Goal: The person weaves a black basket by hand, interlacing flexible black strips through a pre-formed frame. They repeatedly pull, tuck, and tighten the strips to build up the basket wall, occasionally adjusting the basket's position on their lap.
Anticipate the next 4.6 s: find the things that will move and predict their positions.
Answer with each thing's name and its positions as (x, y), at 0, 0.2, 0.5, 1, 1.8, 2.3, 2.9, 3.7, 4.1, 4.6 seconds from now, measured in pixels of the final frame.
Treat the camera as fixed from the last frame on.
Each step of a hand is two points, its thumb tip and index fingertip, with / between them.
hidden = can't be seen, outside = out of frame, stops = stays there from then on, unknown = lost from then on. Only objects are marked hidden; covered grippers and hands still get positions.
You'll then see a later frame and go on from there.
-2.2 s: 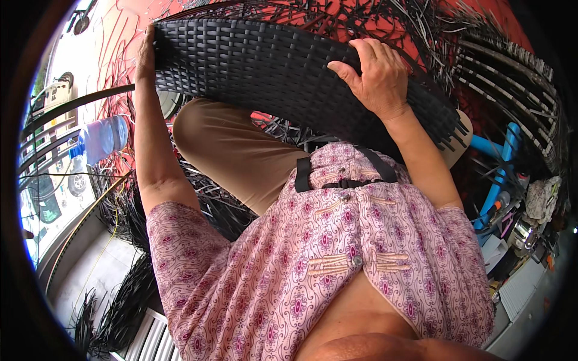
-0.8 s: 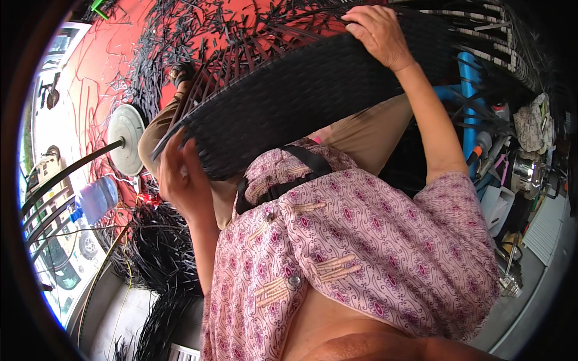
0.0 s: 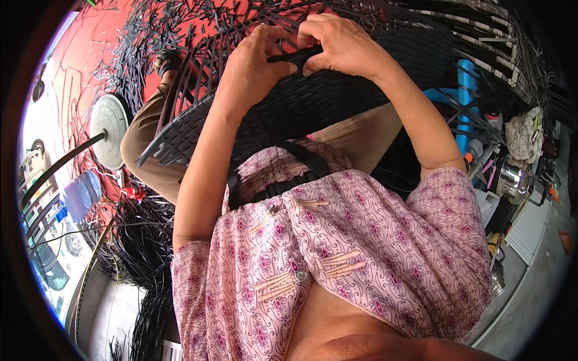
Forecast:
black woven basket panel: (305, 95) (304, 97) (299, 101) (275, 107) (271, 112) (263, 120) (250, 124) (247, 126) (242, 131) (234, 133)
left hand: (291, 70)/(285, 39) (291, 70)/(289, 40) (294, 70)/(302, 46) (233, 92)/(224, 62) (239, 91)/(235, 61) (237, 99)/(231, 72) (209, 104)/(202, 73) (201, 102)/(199, 85) (194, 110)/(194, 88) (154, 115)/(154, 109)
right hand: (309, 68)/(309, 45) (308, 69)/(309, 46) (308, 68)/(312, 49) (265, 84)/(267, 62) (257, 89)/(258, 65) (253, 91)/(253, 75) (230, 100)/(223, 79) (219, 108)/(218, 84) (219, 108)/(213, 89) (193, 120)/(189, 102)

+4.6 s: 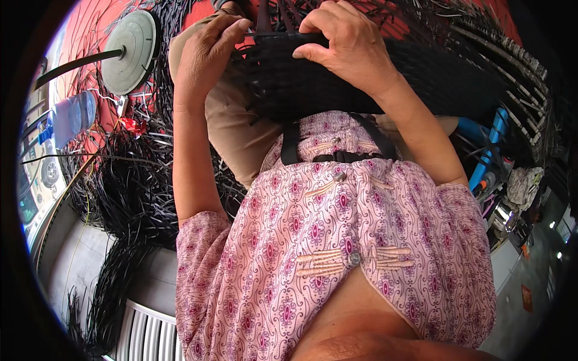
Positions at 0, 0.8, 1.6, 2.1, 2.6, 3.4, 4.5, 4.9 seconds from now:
black woven basket panel: (343, 86) (369, 79) (361, 83) (361, 82) (369, 83) (368, 84) (376, 74) (386, 78)
left hand: (244, 26)/(243, 21) (244, 61)/(241, 43) (236, 55)/(232, 40) (229, 58)/(223, 42) (343, 50)/(355, 29) (345, 57)/(361, 35) (341, 58)/(361, 41) (341, 54)/(355, 39)
right hand: (302, 52)/(315, 31) (296, 66)/(307, 50) (343, 60)/(359, 42) (344, 55)/(363, 37) (356, 62)/(370, 41) (357, 67)/(370, 52) (364, 56)/(376, 59) (366, 60)/(377, 51)

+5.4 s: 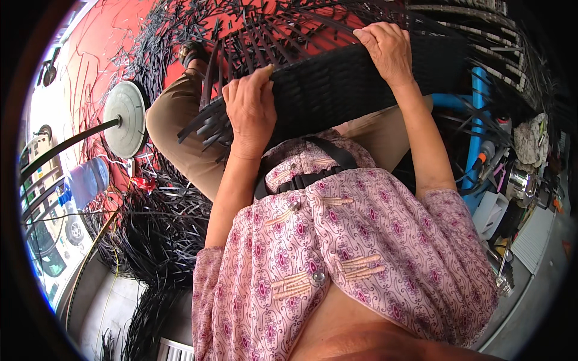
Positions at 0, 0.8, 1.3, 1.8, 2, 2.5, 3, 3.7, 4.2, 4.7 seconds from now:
black woven basket panel: (316, 90) (302, 103) (303, 98) (317, 86) (298, 54) (261, 68) (263, 70) (262, 76) (267, 76) (276, 66)
left hand: (267, 83)/(270, 67) (189, 98)/(184, 101) (189, 102)/(187, 100) (189, 88)/(198, 78) (156, 54)/(167, 51) (125, 63)/(112, 66) (238, 36)/(240, 9) (241, 41)/(241, 15) (239, 44)/(241, 26) (235, 39)/(244, 20)
right hand: (353, 35)/(364, 34) (287, 70)/(295, 57) (310, 46)/(316, 25) (384, 22)/(390, 25) outside (289, 26)/(304, 16) (250, 42)/(255, 23) (250, 43)/(253, 26) (251, 42)/(250, 28) (280, 35)/(281, 14)

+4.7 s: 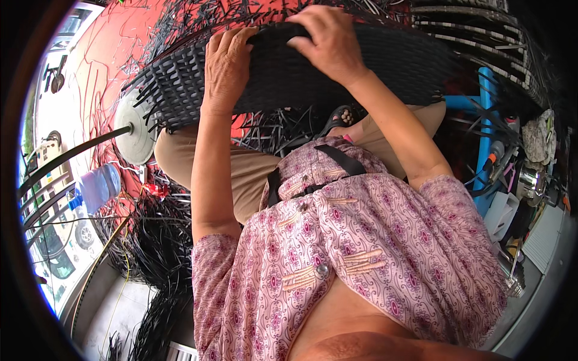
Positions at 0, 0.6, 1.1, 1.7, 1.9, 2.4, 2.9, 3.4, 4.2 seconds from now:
black woven basket panel: (289, 72) (303, 72) (310, 73) (296, 66) (297, 73) (300, 71) (300, 73) (303, 77) (291, 76)
left hand: (248, 46)/(256, 28) (301, 39)/(313, 11) (298, 45)/(310, 22) (284, 41)/outside (282, 47)/(285, 6) (316, 46)/(325, 17) (314, 48)/(334, 24) (311, 55)/(329, 36) (346, 60)/(369, 40)
right hand: (292, 41)/(292, 21) (313, 41)/(324, 25) (311, 50)/(321, 36) (350, 42)/(371, 31) (344, 52)/(369, 40) (329, 46)/(339, 30) (324, 51)/(336, 36) (337, 59)/(346, 43) (358, 61)/(367, 51)

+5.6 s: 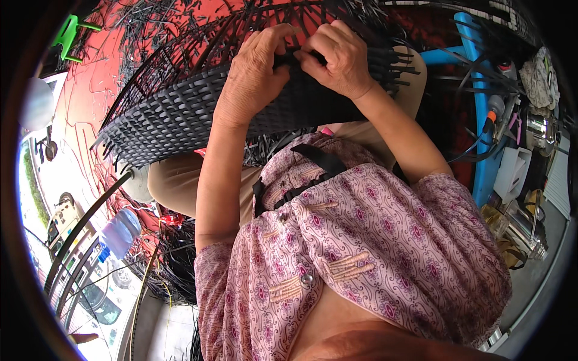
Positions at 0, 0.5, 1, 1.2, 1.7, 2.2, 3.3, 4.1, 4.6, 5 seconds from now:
black woven basket panel: (248, 101) (239, 95) (238, 104) (240, 100) (244, 92) (249, 92) (238, 99) (247, 75) (219, 45) (220, 38)
left hand: (281, 68)/(293, 33) (288, 71)/(302, 42) (279, 73)/(280, 40) (301, 66)/(303, 35) (338, 64)/(343, 39) (350, 60)/(349, 44) (351, 73)/(367, 51) (278, 72)/(226, 55) (237, 242)/(237, 239) (266, 246)/(265, 248)
right hand: (300, 55)/(312, 51) (303, 64)/(317, 58) (318, 62)/(324, 49) (361, 60)/(372, 44) (383, 54)/(386, 52) (384, 61)/(381, 61) (395, 61)/(392, 58) (355, 16)/outside (282, 21)/(292, 6) (281, 20)/(299, 2)

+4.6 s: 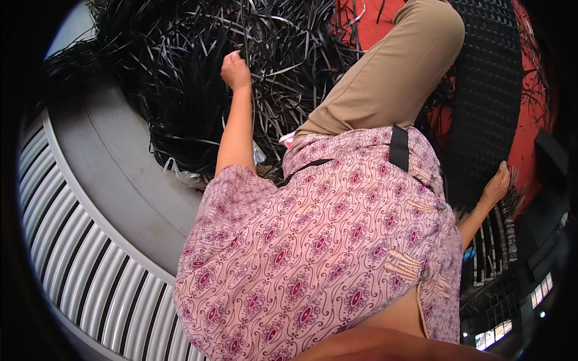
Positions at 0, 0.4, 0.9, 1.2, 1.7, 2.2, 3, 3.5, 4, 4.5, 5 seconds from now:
black woven basket panel: (486, 86) (491, 90) (489, 82) (489, 84) (481, 105) stops
long black weaving strip: hidden (207, 88) (196, 92) (183, 96) (507, 155) (437, 173) (481, 247) (457, 243) (471, 229) (471, 215) (466, 211)
left hand: (236, 53)/(237, 52) (218, 88)/(212, 88) (203, 96)/(194, 95) (188, 101)/(179, 98) (504, 152)/(523, 149) (286, 48)/(285, 43) (461, 248)/(464, 241) (493, 133)/(488, 131) (466, 216)/(468, 211) (478, 206)/(473, 204) (472, 201)/(467, 200)
right hand: (504, 164)/(504, 163) (506, 165)/(505, 168) (507, 160)/(515, 167) (505, 167)/(510, 173) (517, 173)/(496, 131) (506, 243)/(509, 238) (488, 258)/(495, 248) (452, 262)/(452, 259) (473, 241)/(485, 239) (466, 225)/(470, 222) (462, 221)/(463, 220)

